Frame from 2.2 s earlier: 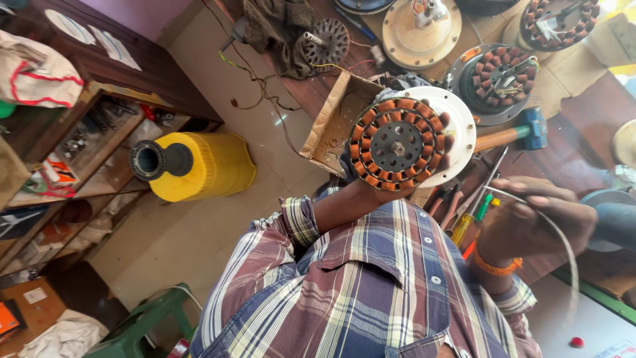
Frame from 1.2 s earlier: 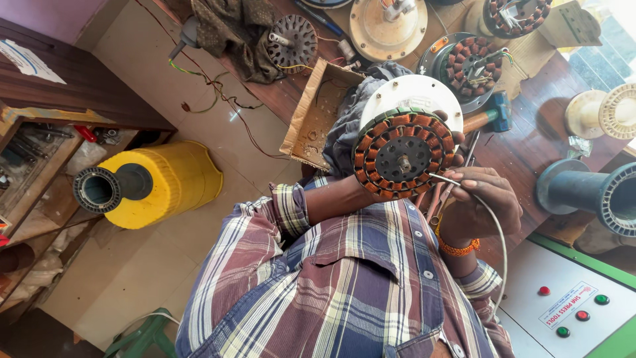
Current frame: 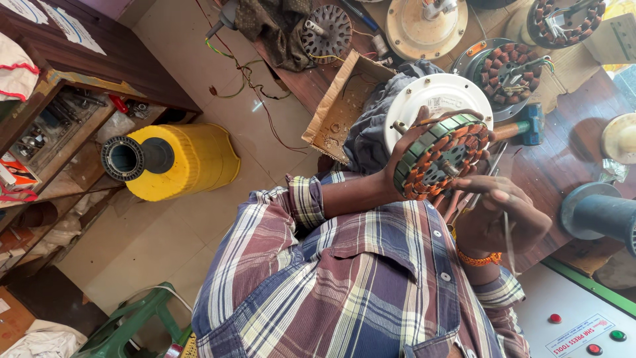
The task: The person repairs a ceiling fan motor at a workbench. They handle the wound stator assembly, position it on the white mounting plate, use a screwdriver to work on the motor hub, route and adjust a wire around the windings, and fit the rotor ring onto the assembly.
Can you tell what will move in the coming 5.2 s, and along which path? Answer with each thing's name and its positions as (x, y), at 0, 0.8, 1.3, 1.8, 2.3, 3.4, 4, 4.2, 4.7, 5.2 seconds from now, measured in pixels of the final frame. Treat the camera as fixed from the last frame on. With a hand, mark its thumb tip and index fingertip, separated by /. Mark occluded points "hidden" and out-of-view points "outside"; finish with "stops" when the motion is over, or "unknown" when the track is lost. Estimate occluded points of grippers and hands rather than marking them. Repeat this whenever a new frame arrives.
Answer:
copper-wound fan stator with shaft: (443, 157) (445, 160) (434, 158) (416, 135) (426, 143) (423, 140) (423, 142) (415, 146) (420, 129) (469, 123)
thin white wire sleeve: (505, 217) (462, 233) (484, 227) (557, 231) (521, 170) (503, 182) (493, 189) (497, 198) (521, 225) (544, 199)
left hand: (424, 110)/(475, 123) (410, 111)/(458, 113) (406, 107)/(458, 116) (402, 91)/(456, 97) (399, 96)/(452, 100) (391, 98)/(435, 96) (391, 100)/(436, 99) (389, 108)/(431, 102) (399, 79)/(451, 80) (437, 57)/(504, 72)
right hand: (494, 205)/(500, 188) (457, 175)/(471, 176) (474, 185)/(474, 174) (516, 214)/(514, 185) (479, 141)/(503, 124) (470, 156)/(506, 155) (455, 150)/(477, 159) (458, 161)/(474, 167) (475, 182)/(490, 178) (508, 169)/(559, 165)

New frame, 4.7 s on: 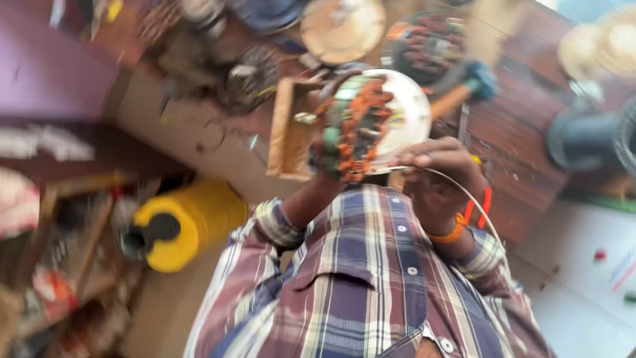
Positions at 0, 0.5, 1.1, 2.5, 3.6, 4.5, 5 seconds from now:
copper-wound fan stator with shaft: (356, 129) (387, 113) (383, 104) (385, 98) (387, 101) (389, 129) (400, 131)
thin white wire sleeve: (465, 193) (476, 161) (478, 132) (457, 133) (473, 138) (439, 156) (470, 169)
left hand: (319, 92)/(364, 77) (330, 67)/(398, 56) (322, 70)/(377, 47) (320, 69)/(368, 39) (361, 75)/(382, 41) (420, 112)/(413, 86) (428, 113)/(423, 87)
right hand: (409, 166)/(423, 157) (432, 144)/(479, 123) (437, 115)/(453, 110) (420, 115)/(433, 111) (448, 134)/(445, 100) (407, 150)/(417, 142) (518, 178)/(528, 168)

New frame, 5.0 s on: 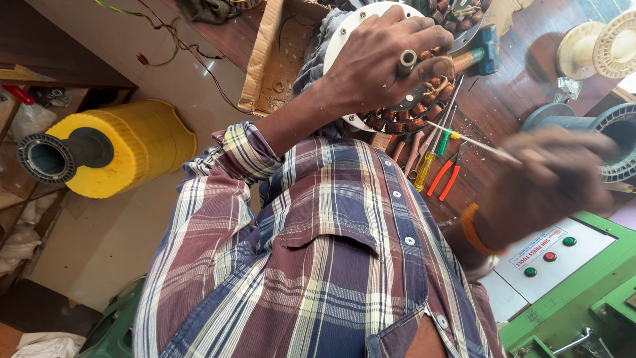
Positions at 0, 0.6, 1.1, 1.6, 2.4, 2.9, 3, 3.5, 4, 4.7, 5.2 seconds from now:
copper-wound fan stator with shaft: (409, 87) (400, 85) (411, 92) (403, 97) (404, 70) (404, 82) (403, 85) (406, 85) (407, 83) (416, 84) (403, 83)
thin white wire sleeve: (477, 144) (557, 231) (487, 183) (469, 184) (479, 181) (494, 141) (476, 189) (477, 181) (482, 178) (485, 176) (488, 183)
left hand: (449, 74)/(446, 41) (428, 37)/(429, 43) (445, 64)/(449, 41) (449, 64)/(428, 55) (400, 24)/(451, 28) (389, 4)/(460, 46) (390, 3)/(464, 51) (391, 1)/(467, 55) outside/(465, 48) outside/(460, 20) (448, 95)/(453, 23)
right hand: (528, 162)/(533, 153) (634, 247)/(623, 233) (525, 158)/(527, 153) (491, 147)/(495, 149) (499, 144)/(504, 149) (495, 147)/(500, 143) (496, 147)/(501, 145) (497, 145)/(499, 141) (501, 146)/(503, 143) (506, 144)/(507, 141) (508, 157)/(508, 155)

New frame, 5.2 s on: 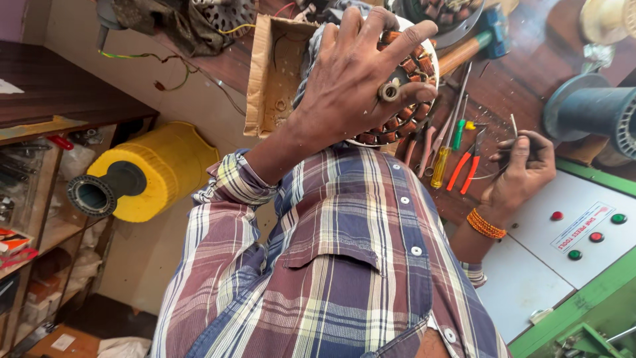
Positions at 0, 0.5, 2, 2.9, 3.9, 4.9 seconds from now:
copper-wound fan stator with shaft: (393, 92) (389, 93) (368, 99) (371, 93) (371, 103) (364, 101)
thin white wire sleeve: (505, 166) (502, 167) (500, 139) (497, 119) stops
green-handled screwdriver: (459, 132) (459, 132) (459, 132) (456, 128) (499, 139) (489, 174)
left hand: (438, 97)/(433, 25) (434, 99)/(418, 39) (399, 110)/(374, 53) (388, 115)/(371, 44) (373, 123)/(374, 59) (369, 126)/(358, 51)
right hand: (523, 136)/(523, 134) (522, 137)/(522, 134) (498, 132)/(496, 130) (452, 130)/(475, 114) (486, 144)/(499, 135) (496, 195)/(509, 174)

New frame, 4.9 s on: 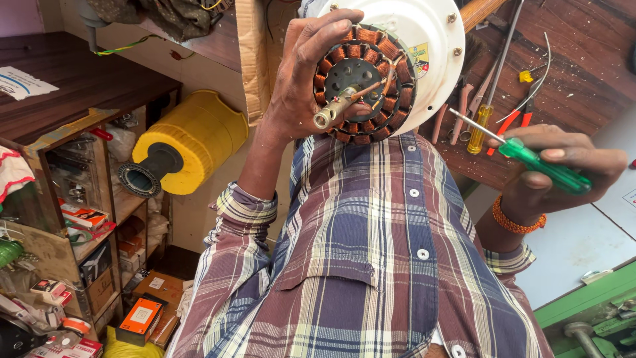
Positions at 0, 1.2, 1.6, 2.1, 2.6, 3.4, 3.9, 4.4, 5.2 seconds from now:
green-handled screwdriver: (524, 156) (459, 152) (461, 149) (517, 163) (493, 157) (508, 155) (484, 141) (509, 144) (470, 159)
left hand: (374, 107)/(344, 30) (378, 106)/(345, 35) (380, 109)/(339, 35) (380, 104)/(327, 27) (382, 96)/(345, 25) (382, 103)/(367, 44) (383, 103)/(368, 43) (383, 101)/(367, 43) (380, 107)/(374, 62)
right hand: (529, 182)/(552, 151) (444, 155)/(477, 149) (446, 151)/(476, 145) (514, 177)/(552, 161) (489, 170)/(534, 156) (516, 177)/(550, 157) (486, 158)/(521, 140) (517, 169)/(551, 148) (462, 173)/(498, 163)

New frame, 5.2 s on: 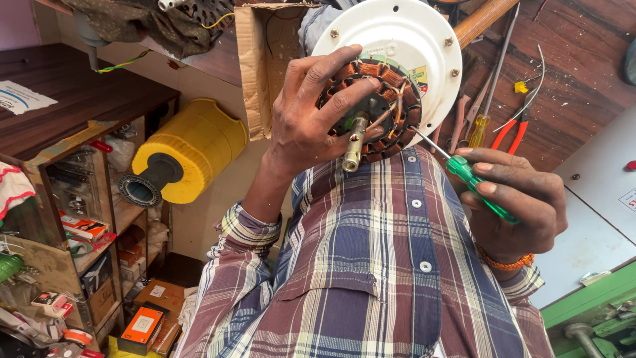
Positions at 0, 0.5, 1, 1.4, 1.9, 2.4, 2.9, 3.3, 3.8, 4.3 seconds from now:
green-handled screwdriver: (467, 175) (463, 177) (469, 170) (471, 163) (507, 162) (559, 158) (533, 174) (488, 183) (456, 170) (479, 160)
left hand: (379, 124)/(372, 82) (380, 125)/(374, 83) (381, 122)/(376, 80) (380, 123)/(368, 74) (380, 123)/(366, 73) (378, 123)/(363, 72) (375, 122)/(359, 74) (371, 122)/(353, 75) (374, 124)/(359, 78) (381, 124)/(368, 78)
right hand: (459, 189)/(494, 180) (453, 192)/(488, 183) (459, 177)/(497, 170) (468, 171)/(505, 166) (522, 181)/(550, 168) (576, 185)/(612, 161) (535, 182)/(611, 171) (484, 188)/(562, 179) (438, 174)/(487, 172) (462, 159)/(514, 155)

